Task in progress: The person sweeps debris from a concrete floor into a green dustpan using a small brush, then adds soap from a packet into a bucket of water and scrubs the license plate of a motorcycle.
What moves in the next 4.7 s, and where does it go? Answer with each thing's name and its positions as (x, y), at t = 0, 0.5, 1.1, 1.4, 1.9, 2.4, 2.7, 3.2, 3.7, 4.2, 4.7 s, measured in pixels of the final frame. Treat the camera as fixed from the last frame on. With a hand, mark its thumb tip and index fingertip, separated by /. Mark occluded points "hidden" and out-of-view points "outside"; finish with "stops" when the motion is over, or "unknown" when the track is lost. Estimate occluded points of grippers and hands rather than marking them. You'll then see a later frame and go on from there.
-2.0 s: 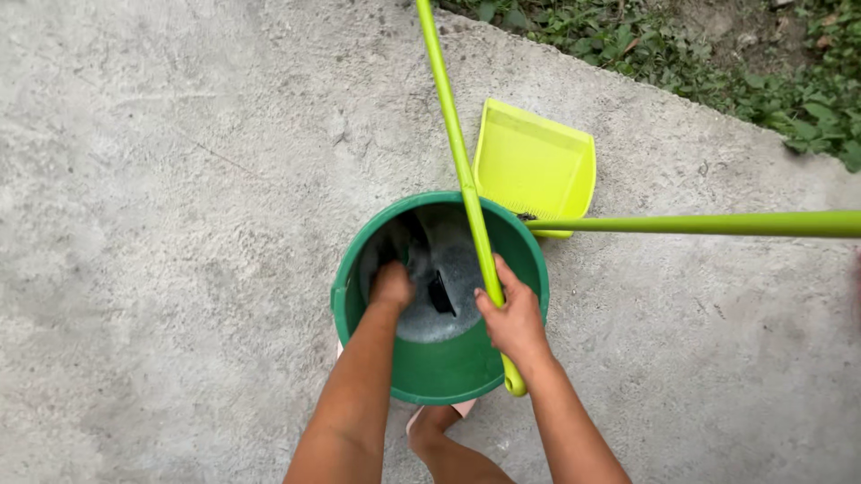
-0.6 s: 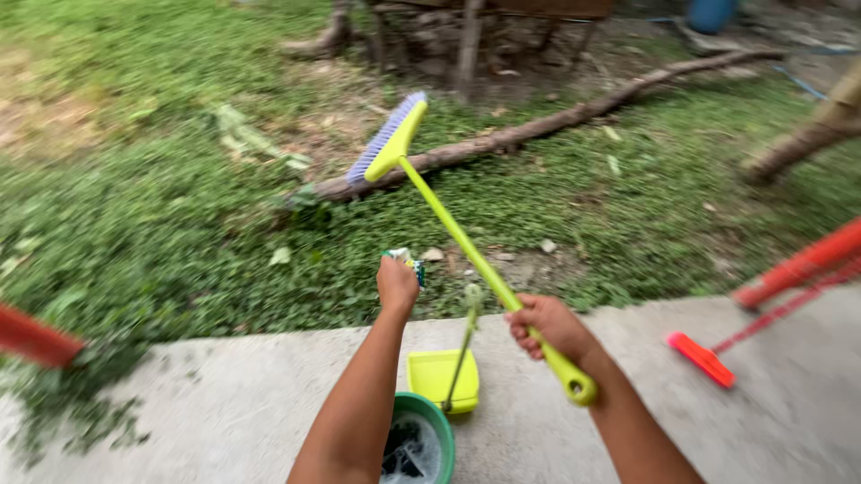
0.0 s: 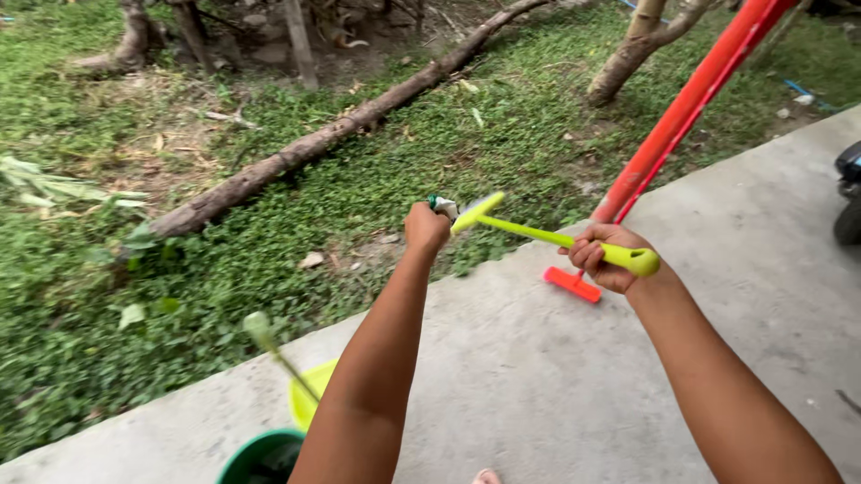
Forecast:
lime green long-handled brush: (531, 233) (599, 191) (599, 125) (596, 140) (749, 225) outside outside outside outside outside outside
white and green soap packet: (444, 207) (534, 167) (526, 137) (537, 188) (772, 279) outside outside outside outside outside outside
left hand: (440, 215)/(439, 214) (532, 168)/(529, 172) (524, 131)/(518, 128) (543, 192)/(526, 190) (775, 274)/(771, 290) outside outside outside outside outside outside
right hand: (580, 237)/(562, 246) (648, 182)/(631, 197) (635, 113)/(627, 125) (611, 121)/(612, 129) (737, 189)/(738, 202) outside outside outside outside outside outside

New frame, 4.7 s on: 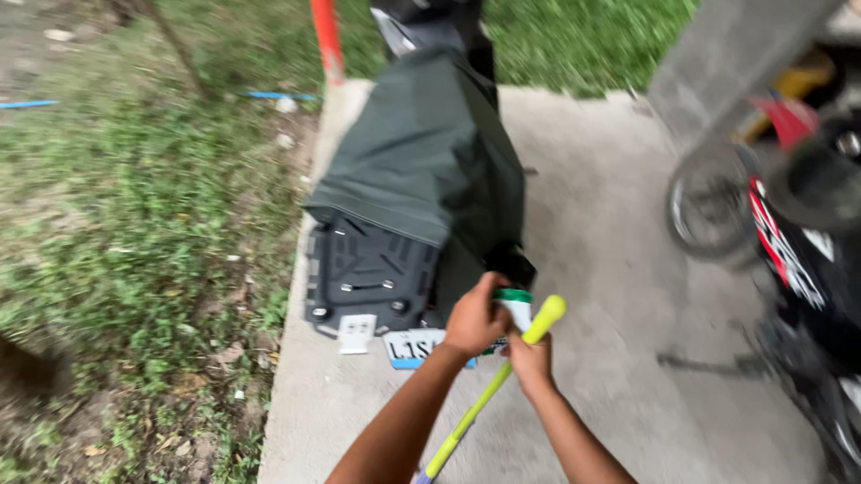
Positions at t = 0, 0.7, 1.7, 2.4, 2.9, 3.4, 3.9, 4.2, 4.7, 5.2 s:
lime green long-handled brush: (487, 393) (438, 338) (459, 391) (434, 337) (434, 337) (434, 337) (434, 337) (434, 337) (444, 343) (446, 343)
white and green soap packet: (513, 312) (421, 345) (422, 336) (425, 334) (424, 338) stops
left hand: (501, 309)/(503, 284) (406, 358)/(400, 360) (415, 332)/(409, 345) (416, 329)/(410, 341) (414, 341)/(409, 339) (407, 342)/(410, 338) (400, 344)/(403, 340) (400, 342)/(398, 342) (403, 334)/(397, 336) (406, 338)/(399, 340)
right hand: (508, 323)/(504, 322) (425, 342)/(434, 340) (430, 337)/(436, 333) (424, 334)/(429, 340) (426, 334)/(431, 338) (426, 336)/(431, 339) (425, 333)/(430, 339) (425, 333)/(429, 337) (431, 339)/(436, 339) (434, 340)/(434, 331)

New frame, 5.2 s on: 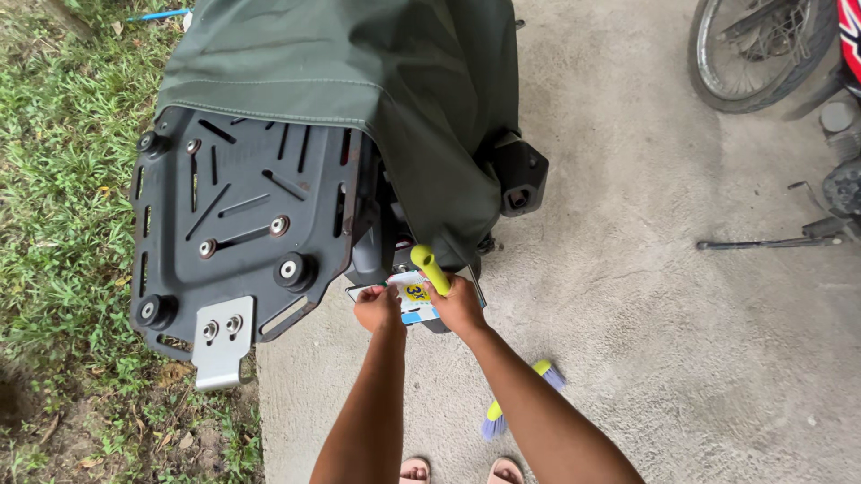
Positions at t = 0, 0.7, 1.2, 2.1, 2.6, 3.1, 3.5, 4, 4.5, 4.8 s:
lime green long-handled brush: (441, 285) (523, 396) (610, 471) outside outside outside outside outside outside outside
left hand: (392, 284)/(383, 289) (451, 320)/(449, 322) (607, 405)/(596, 409) outside outside outside outside outside outside outside
right hand: (424, 284)/(422, 272) (498, 318)/(504, 315) (680, 481)/(651, 466) outside outside outside outside outside outside outside

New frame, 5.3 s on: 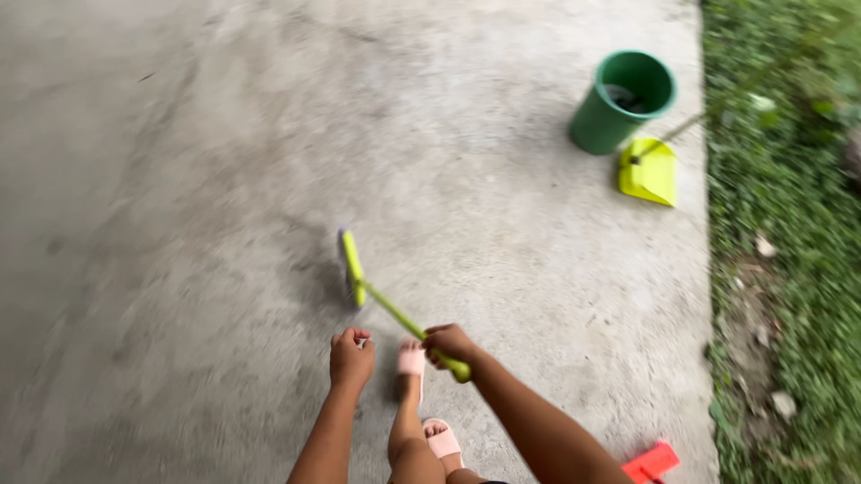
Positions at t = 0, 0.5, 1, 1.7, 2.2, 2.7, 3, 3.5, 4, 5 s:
lime green long-handled brush: (396, 313) (596, 276) (503, 200) (680, 237) (704, 244) (747, 209) (732, 203) (745, 232) (687, 224) (688, 250)
lime green long-handled dustpan: (648, 171) (648, 171) (648, 171) (648, 171) (648, 171) (648, 171) (648, 171) (650, 158) (548, 183) (553, 228)
left hand: (369, 343)/(365, 338) (433, 254)/(424, 239) (471, 212)/(465, 199) (599, 195)/(594, 184) (629, 182)/(624, 173) (734, 112)/(712, 80) (802, 72)/(790, 52) (809, 95)/(795, 98) (692, 107)/(686, 105) (691, 150)/(687, 144)
right hand: (431, 341)/(427, 336) (576, 295)/(575, 300) (518, 237)/(516, 233) (663, 269)/(656, 268) (688, 263)/(683, 264) (734, 229)/(734, 228) (727, 221)/(726, 223) (740, 246)/(741, 250) (696, 257)/(697, 261) (713, 284)/(704, 278)

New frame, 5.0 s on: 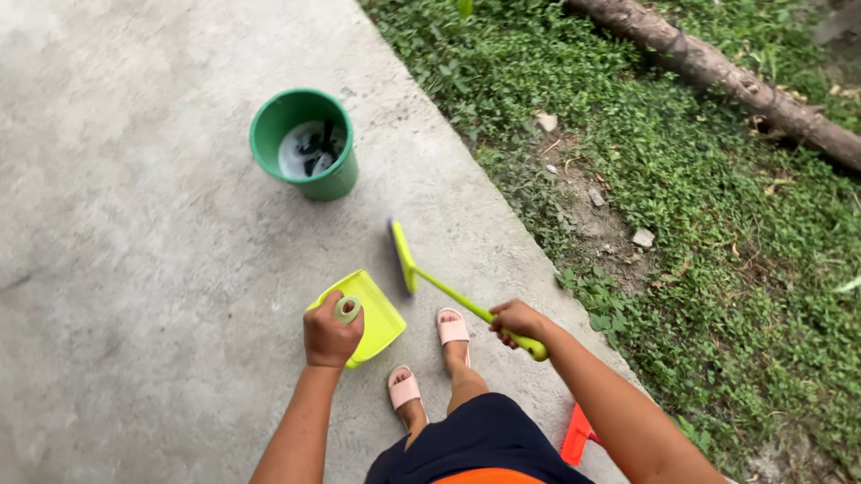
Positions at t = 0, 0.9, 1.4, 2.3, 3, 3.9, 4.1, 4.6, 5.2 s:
lime green long-handled brush: (459, 298) (412, 267) (278, 273) (102, 255) outside outside outside outside outside
lime green long-handled dustpan: (362, 316) (311, 314) (257, 365) (189, 404) (64, 368) (14, 373) outside outside outside
left hand: (354, 303)/(346, 300) (283, 304)/(270, 305) (101, 401)/(97, 412) outside outside outside outside outside outside
right hand: (495, 323)/(489, 311) (453, 290)/(448, 276) (321, 263)/(329, 269) (120, 238)/(128, 237) (19, 236)/(26, 239) outside outside outside outside

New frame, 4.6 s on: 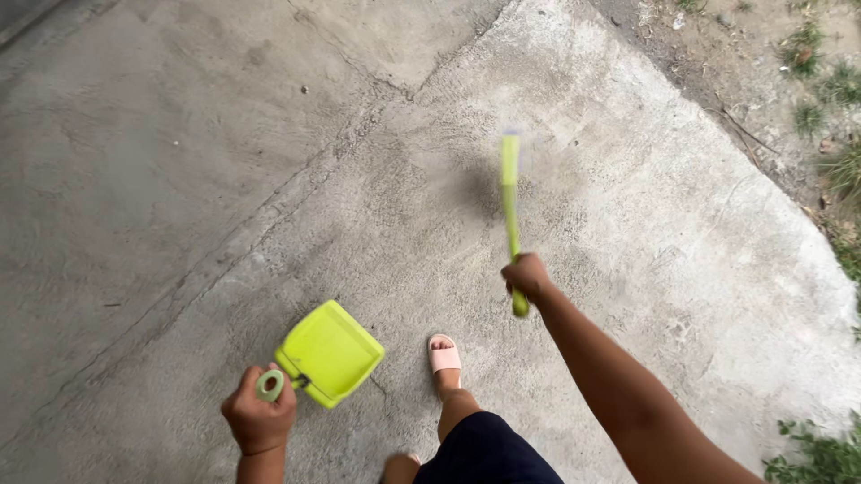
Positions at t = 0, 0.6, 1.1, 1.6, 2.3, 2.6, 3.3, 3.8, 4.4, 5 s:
lime green long-handled brush: (513, 229) (460, 212) (321, 198) (352, 101) (358, 97) (431, 28) outside outside outside outside
lime green long-handled dustpan: (330, 352) (268, 265) (209, 238) (209, 187) (176, 70) outside outside outside outside outside
left hand: (274, 367)/(267, 387) (214, 276)/(203, 297) (161, 226)/(152, 244) (153, 172)/(144, 190) (128, 45)/(117, 62) outside outside outside outside outside
right hand: (505, 274)/(509, 269) (470, 239)/(470, 243) (368, 237)/(363, 227) (362, 120)/(362, 126) (383, 110)/(382, 117) (414, 58)/(421, 63) outside/(300, 6) outside outside outside

